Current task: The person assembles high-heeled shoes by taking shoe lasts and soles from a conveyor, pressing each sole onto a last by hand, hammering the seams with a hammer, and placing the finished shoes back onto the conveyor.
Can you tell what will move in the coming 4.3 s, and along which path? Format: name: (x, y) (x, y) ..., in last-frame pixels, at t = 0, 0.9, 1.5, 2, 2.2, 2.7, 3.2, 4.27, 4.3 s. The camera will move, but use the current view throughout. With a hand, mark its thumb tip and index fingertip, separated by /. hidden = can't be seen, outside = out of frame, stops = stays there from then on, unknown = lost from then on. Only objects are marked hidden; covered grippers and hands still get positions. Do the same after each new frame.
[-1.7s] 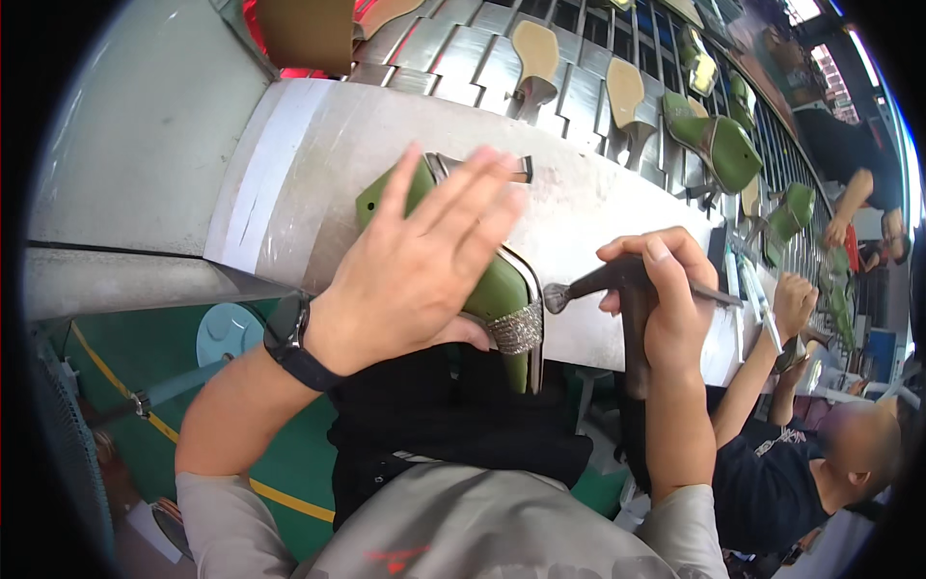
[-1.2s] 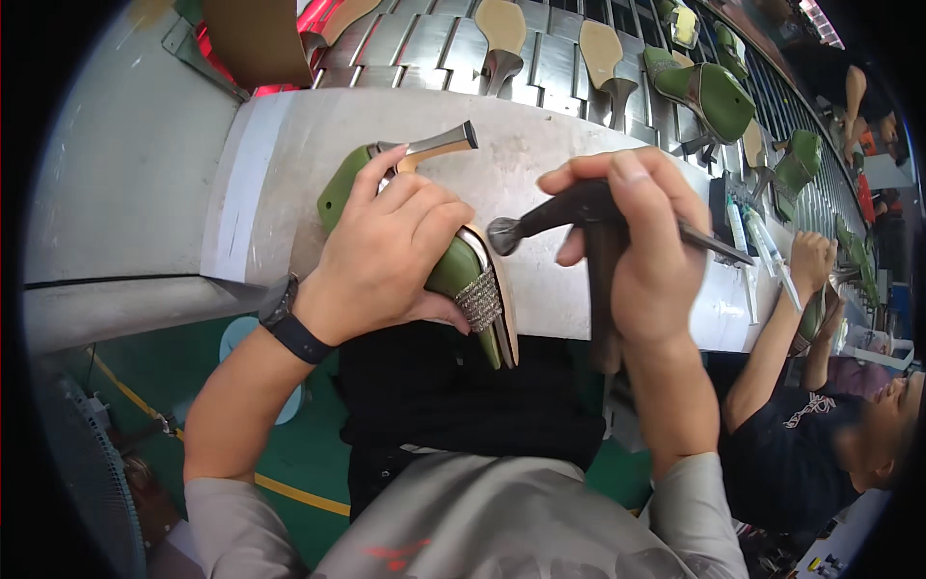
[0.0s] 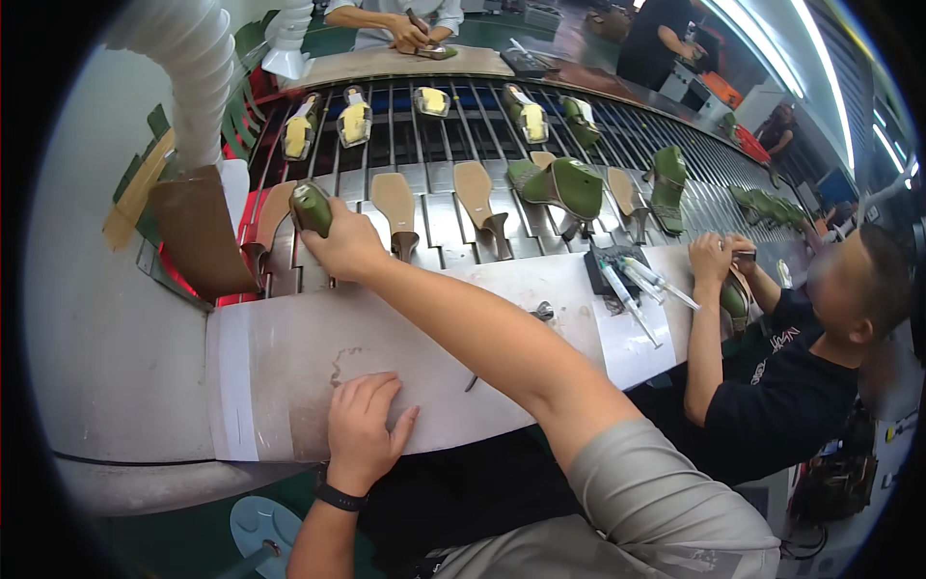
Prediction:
green shoe last with silver straps: (580, 122) (580, 122) (575, 111) (437, 104) (312, 385) (297, 403) (291, 413) (288, 383) (286, 385)
tan sole with metallic high heel: hidden hidden (577, 114) (474, 145) (337, 379) (465, 328) (378, 321) (387, 338) (398, 342)
left hand: (405, 407)/(397, 380) (382, 426)/(379, 417) (387, 427)/(376, 420) (396, 384)/(370, 341) (288, 369)/(295, 337) (274, 384)/(282, 360) (256, 407)/(271, 372) (241, 352)/(259, 327) (240, 352)/(257, 327)
right hand: (306, 233)/(329, 211) (636, 157)/(646, 161) (585, 133)/(604, 120) (493, 183)/(517, 130) (370, 421)/(370, 365) (452, 310)/(440, 330) (413, 298)/(435, 256) (432, 388)/(430, 375) (447, 395)/(443, 383)

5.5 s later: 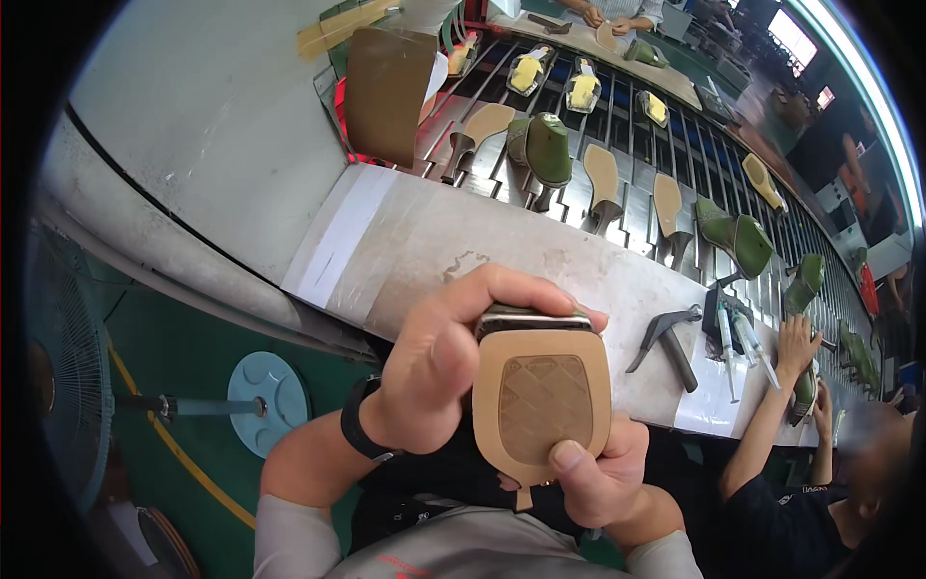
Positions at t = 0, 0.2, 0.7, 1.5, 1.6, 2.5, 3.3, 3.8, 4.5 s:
green shoe last with silver straps: (532, 321) (525, 341) (518, 350) (503, 351) (504, 351) (508, 331) (509, 313) (434, 375) (415, 363)
tan sole with metallic high heel: (540, 408) (530, 416) (523, 417) (509, 419) (510, 419) (579, 345) (540, 388) (423, 443) (380, 414)
left hand: (482, 345)/(548, 292) (511, 441)/(551, 311) (509, 466)/(542, 326) (493, 457)/(526, 328) (495, 446)/(526, 329) (509, 206)/(590, 223) (499, 332)/(538, 277) (400, 384)/(426, 360) (384, 360)/(368, 328)
right hand: (548, 435)/(518, 451) (549, 451)/(512, 446) (524, 455)/(517, 469) (512, 457)/(506, 475) (511, 457)/(506, 476) (603, 349)/(552, 348) (579, 397)/(521, 412) (446, 471)/(467, 484) (391, 460)/(420, 452)

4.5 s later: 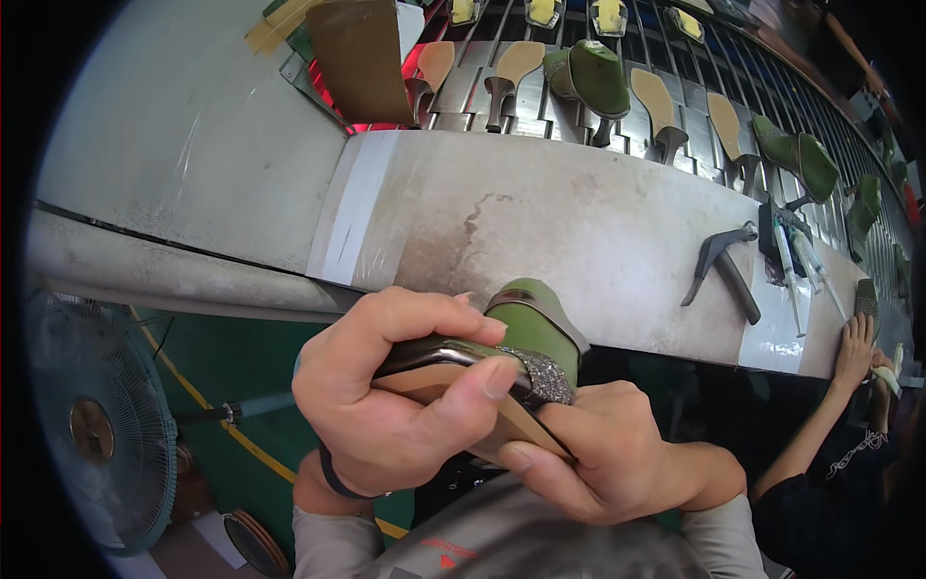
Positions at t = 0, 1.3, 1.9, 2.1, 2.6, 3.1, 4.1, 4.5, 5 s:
green shoe last with silver straps: (518, 347) (479, 288) (565, 307) (549, 293) (490, 273) (478, 271) (511, 273) stops
tan sole with metallic high heel: (485, 413) (433, 334) (589, 275) (540, 307) (525, 312) (501, 310) (544, 268) (551, 268) (543, 258)
left hand: (487, 357)/(458, 319) (351, 220)/(366, 218) (451, 227)/(504, 226) (449, 187)/(500, 207) (439, 189)/(534, 225) (426, 200)/(526, 225) (536, 149)/(550, 166) (532, 145)/(549, 166) (510, 134)/(545, 160)
right hand: (500, 457)/(530, 441) (501, 359)/(549, 355) (714, 300)/(673, 269) (629, 371)/(635, 324) (538, 315)/(534, 282) (515, 299)/(509, 269) (526, 250)/(575, 266) (527, 241)/(571, 247) (518, 226)/(542, 232)

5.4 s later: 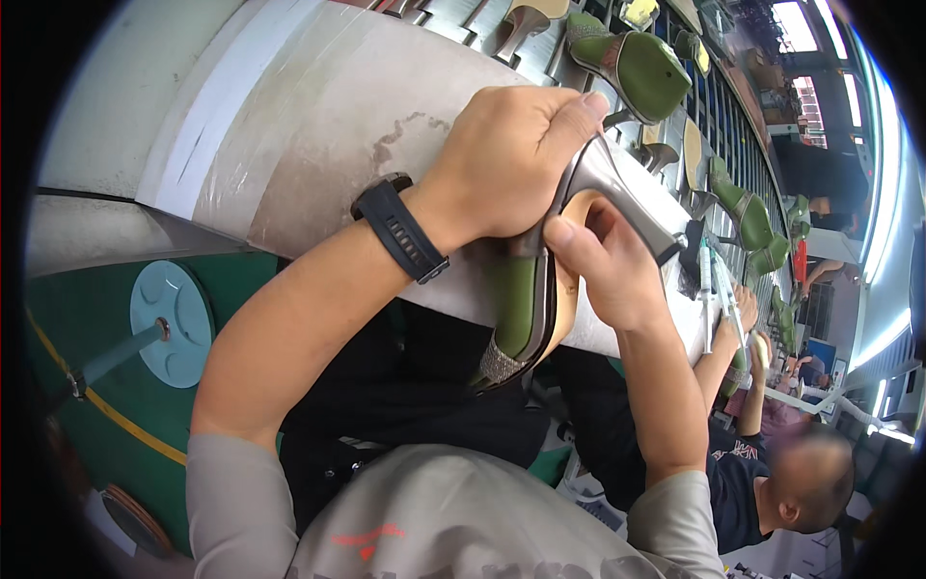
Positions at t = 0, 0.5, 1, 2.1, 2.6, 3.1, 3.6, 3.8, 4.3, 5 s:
dark cobbler's hammer: (647, 258) (647, 258) (647, 258) (647, 258) (647, 258) (647, 258) (647, 258) (612, 236) (599, 288) (575, 286)
green shoe last with silver straps: (521, 268) (510, 261) (484, 217) (474, 187) (476, 182) (483, 186) (485, 201) (482, 203) (491, 205) (471, 188)
tan sole with metallic high heel: (566, 272) (555, 264) (491, 257) (467, 242) (470, 230) (483, 235) (502, 249) (502, 237) (507, 254) (491, 243)
left hand: (596, 106)/(582, 137) (599, 144)/(585, 132) (447, 212)/(431, 114) (424, 239)/(414, 209) (430, 238)/(415, 222) (464, 229)/(498, 131) (465, 243)/(489, 150) (510, 242)/(539, 117) (515, 213)/(551, 142) (514, 195)/(510, 146)
right hand: (539, 217)/(539, 207) (532, 291)/(534, 201) (485, 279)/(520, 183) (477, 237)/(508, 136) (484, 233)/(508, 135) (518, 227)/(530, 137) (611, 253)/(646, 215) (629, 272)/(649, 233) (624, 271)/(604, 232) (604, 272)/(590, 226)

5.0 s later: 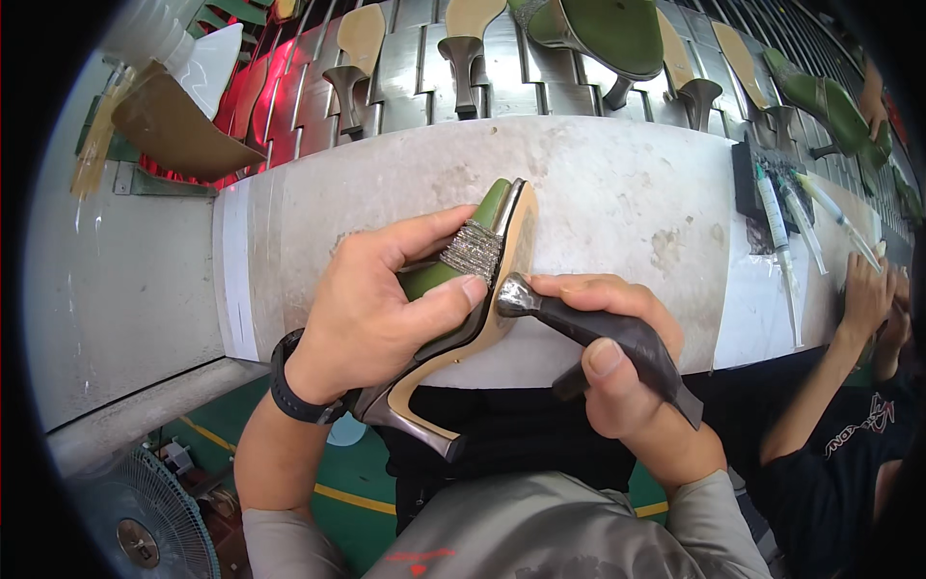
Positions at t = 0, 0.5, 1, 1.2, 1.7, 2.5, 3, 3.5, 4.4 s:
dark cobbler's hammer: (600, 336) (594, 281) (564, 229) (565, 168) (524, 312) (466, 430) (436, 442) (388, 453) (471, 393)
green shoe last with silver straps: (431, 289) (433, 287) (435, 292) (434, 293) (430, 300) (404, 321) (410, 315) stops
tan sole with metallic high heel: (472, 333) (475, 324) (472, 323) (472, 323) (471, 323) (425, 352) (421, 351) (422, 351) (439, 331)
left hand: (471, 280)/(469, 211) (472, 293)/(463, 210) (483, 335)/(463, 195) (483, 336)/(462, 195) (480, 328)/(458, 202) (425, 297)/(429, 230) (415, 296)/(418, 262) (413, 288)/(415, 265) (458, 333)/(420, 221)
right hand: (586, 343)/(567, 282) (541, 328)/(533, 272) (539, 277)/(533, 226) (560, 173)/(556, 159) (516, 325)/(511, 273) (477, 370)/(469, 338) (444, 406)/(438, 382) (386, 431)/(373, 400) (492, 369)/(499, 305)

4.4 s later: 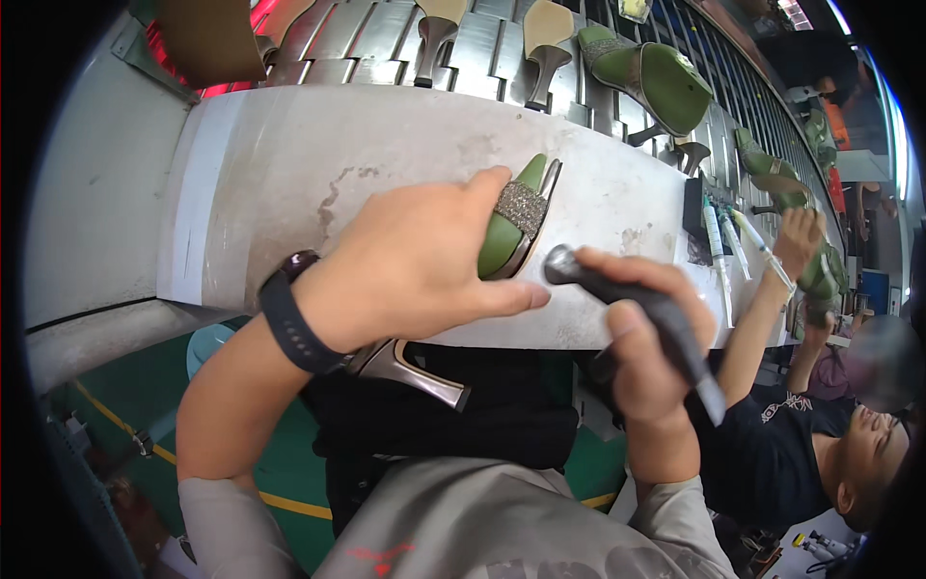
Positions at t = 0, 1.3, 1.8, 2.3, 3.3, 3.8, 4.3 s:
dark cobbler's hammer: (637, 311) (615, 245) (608, 200) (680, 484) (534, 367) (530, 322) (540, 375)
green shoe last with silver straps: (470, 261) (455, 249) (442, 226) (429, 225) (363, 256) stops
tan sole with metallic high heel: (499, 285) (489, 281) (482, 244) (540, 257) (415, 249) (407, 254) (411, 244)
left hand: (526, 287)/(497, 176) (487, 283)/(471, 203) (476, 255)/(454, 161) (569, 272)/(586, 133) (451, 331)/(418, 295) (451, 333)/(405, 309) (419, 329)/(414, 313)
right hand: (603, 308)/(609, 256) (567, 255)/(567, 223) (604, 149)/(579, 140) (582, 491)/(654, 425) (507, 348)/(495, 324) (524, 312)/(499, 282) (487, 389)/(478, 350)

